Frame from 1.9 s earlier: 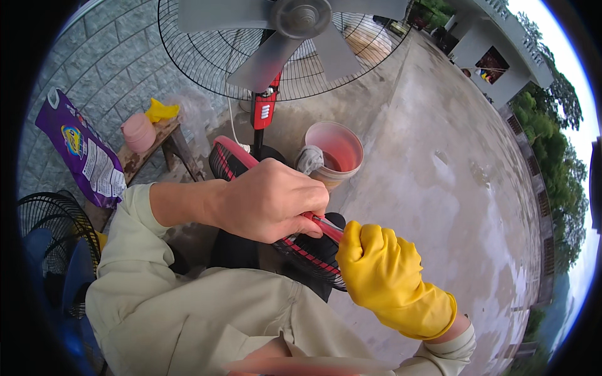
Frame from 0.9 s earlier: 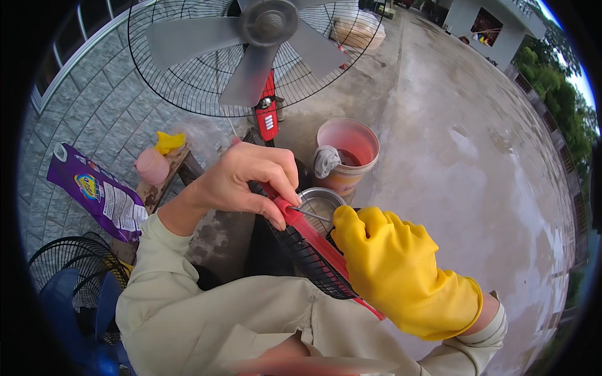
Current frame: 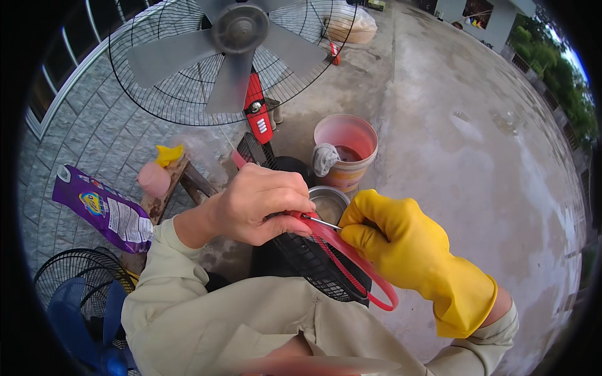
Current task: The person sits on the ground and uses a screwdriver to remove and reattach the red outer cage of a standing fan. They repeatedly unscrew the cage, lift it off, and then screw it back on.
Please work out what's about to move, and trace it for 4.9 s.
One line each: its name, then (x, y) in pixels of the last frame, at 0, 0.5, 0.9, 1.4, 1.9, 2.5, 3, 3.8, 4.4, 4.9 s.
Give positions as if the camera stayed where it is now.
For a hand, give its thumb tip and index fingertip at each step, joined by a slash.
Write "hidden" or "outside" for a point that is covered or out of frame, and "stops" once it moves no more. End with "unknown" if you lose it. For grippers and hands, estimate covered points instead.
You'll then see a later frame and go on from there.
red plastic rim ring: (320, 232) (312, 219) (313, 215) (320, 231) (308, 264) (310, 257) (306, 264) (309, 246) (317, 242) (307, 216)
black wire front fan grille: (306, 252) (307, 255) (308, 249) (311, 260) (291, 242) (307, 222) (313, 223) (303, 223) (311, 220) (308, 214)
screwdriver with black handle: (337, 227) (354, 225) (353, 226) (346, 234) (418, 250) (393, 247) (371, 285) (396, 228) (393, 234) (395, 233)
left hand: (307, 239)/(311, 209) (325, 226)/(318, 209) (321, 231)/(320, 207) (318, 245)/(319, 222) (253, 266)/(253, 249) (278, 269)/(272, 246) (282, 271)/(269, 262) (271, 294)/(276, 287) (254, 204)/(259, 215) (237, 168)/(246, 170)
right hand: (352, 229)/(354, 228) (373, 238)/(380, 231) (360, 243)/(375, 229) (362, 244)/(365, 234) (422, 233)/(405, 238) (390, 228)/(382, 234) (360, 280)/(363, 281) (387, 218)/(391, 209) (390, 225)/(390, 216) (392, 222)/(396, 207)

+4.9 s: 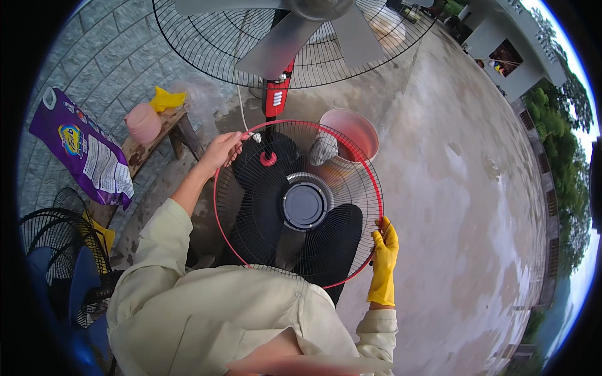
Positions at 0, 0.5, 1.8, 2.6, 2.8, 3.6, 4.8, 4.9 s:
screwdriver with black handle: (376, 242) (381, 239) (381, 229) (380, 231) (381, 235) (381, 237) (343, 287) (340, 292)
left hand: (239, 134)/(247, 139) (242, 137)/(244, 138) (243, 134)/(246, 137) (240, 138)/(246, 140) (237, 140)/(242, 142) (234, 141)/(240, 144) (230, 232)/(235, 236) (233, 238)/(238, 237)
right hand: (377, 231)/(384, 218) (382, 231)/(388, 218) (383, 220)/(387, 209) (382, 222)/(385, 210) (382, 226)/(386, 215) (383, 226)/(386, 215) (345, 272)/(342, 271) (344, 274)/(344, 271)

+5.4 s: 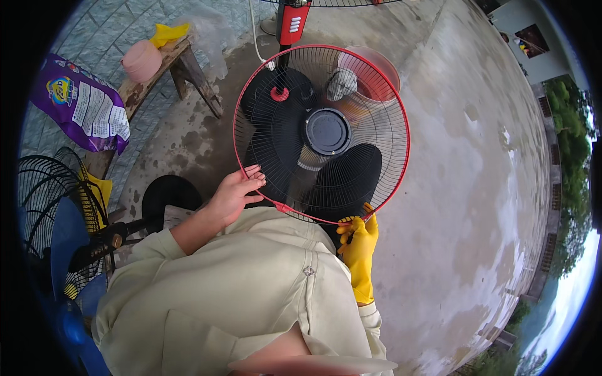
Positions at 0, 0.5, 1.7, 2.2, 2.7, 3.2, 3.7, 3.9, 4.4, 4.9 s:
red plastic rim ring: (322, 133) (323, 131) (348, 116) (328, 124) (332, 140) (329, 137) (326, 133) (326, 133) (332, 148) (327, 142)
black wire front fan grille: (326, 131) (329, 127) (336, 110) (336, 110) (333, 134) (331, 133) (328, 130) (329, 130) (331, 135) (330, 136)
screwdriver with black handle: (349, 235) (348, 229) (358, 219) (359, 206) (382, 223) (393, 198) (398, 182) (402, 184) (408, 186) (409, 185)
left hand: (261, 184)/(258, 168) (273, 188)/(261, 171) (291, 187)/(291, 183) (276, 95)/(258, 82) (251, 147)/(245, 122) (242, 132)/(240, 122) (242, 116)/(239, 114) (248, 88)/(243, 87) (266, 78)/(261, 80) (260, 86)/(257, 94)
right hand: (358, 217)/(365, 204) (349, 214)/(368, 202) (353, 215)/(361, 196) (358, 203)/(357, 190) (399, 196)/(395, 193) (400, 183)/(397, 187) (398, 177)/(400, 175) (399, 180)/(400, 177) (405, 183)/(407, 180) (404, 183)/(407, 180)

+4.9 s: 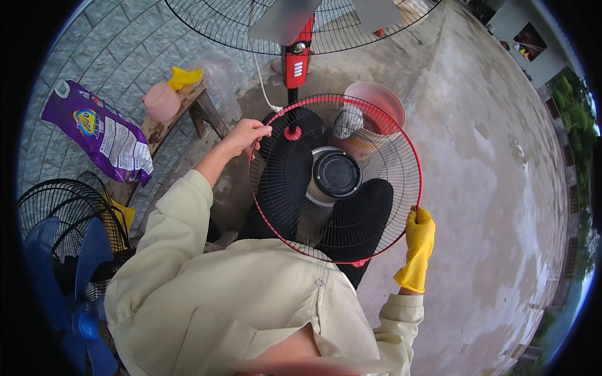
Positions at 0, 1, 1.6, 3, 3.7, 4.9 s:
red plastic rim ring: (335, 180) (336, 173) (329, 166) (329, 161) stops
black wire front fan grille: (337, 174) (337, 175) (330, 170) (328, 170) stops
screwdriver with black handle: (416, 215) (424, 167) hidden hidden hidden hidden
left hand: (271, 129)/(269, 136) (253, 138)/(256, 121) (256, 120)/(253, 114) (319, 82)/(315, 84) (263, 97)/(266, 93) (280, 86)/(280, 88)
right hand: (411, 214)/(414, 210) (418, 163)/(420, 159) (367, 96)/(367, 100) (395, 116)/(393, 113) (410, 176)/(411, 176) (412, 179)/(415, 180)

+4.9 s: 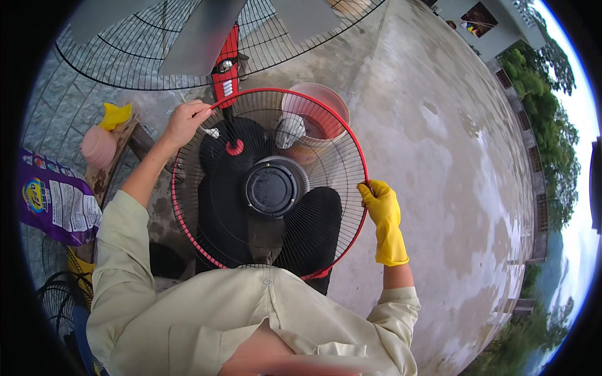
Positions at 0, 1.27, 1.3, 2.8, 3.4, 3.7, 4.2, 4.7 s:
red plastic rim ring: (270, 184) (267, 185) (267, 185) (260, 183) (286, 204) (326, 220) (340, 230) (319, 234)
black wire front fan grille: (271, 188) (269, 188) (268, 188) (264, 180) (287, 205) (337, 227) (341, 240) (318, 243)
screwdriver with black handle: hidden hidden hidden hidden hidden (418, 102) (507, 204) hidden
left hand: (209, 111)/(211, 112) (209, 115)/(210, 111) (208, 116)/(209, 111) (170, 187)/(168, 176) (206, 143)/(211, 123) (279, 136)/(298, 113) (284, 126)/(289, 109) (286, 153)/(293, 137)
right hand: (361, 187)/(365, 186) (365, 190)/(368, 185) (367, 192)/(369, 186) (352, 215)/(355, 209) (364, 139)/(375, 116) (349, 123)/(341, 98) (453, 165)/(456, 166) (419, 174)/(423, 174)

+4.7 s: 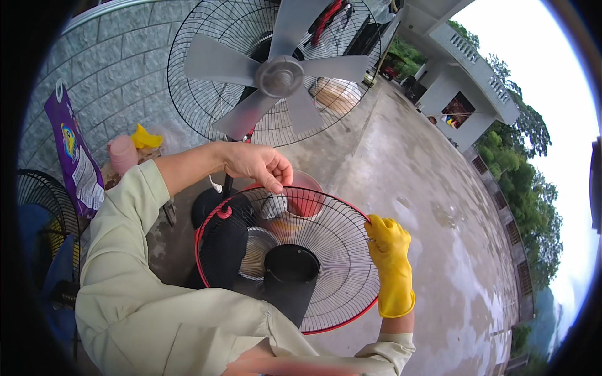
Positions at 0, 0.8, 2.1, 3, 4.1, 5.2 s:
red plastic rim ring: (293, 258) (294, 248) (285, 244) (280, 244) (284, 235) (281, 225)
black wire front fan grille: (292, 264) (295, 254) (286, 248) (284, 249) (286, 242) (282, 232)
screwdriver with black handle: hidden hidden (343, 171) (337, 182) (317, 165) (327, 171)
left hand: (282, 192)/(287, 187) (286, 190)/(282, 183) (272, 186)/(261, 182) (218, 224)/(216, 220) (231, 189)/(230, 191) (228, 184)/(224, 180)
right hand: (369, 225)/(371, 224) (339, 197)/(341, 192) (324, 186)/(327, 183) (320, 180)/(324, 182) (298, 172)/(303, 174) (316, 177)/(317, 170)

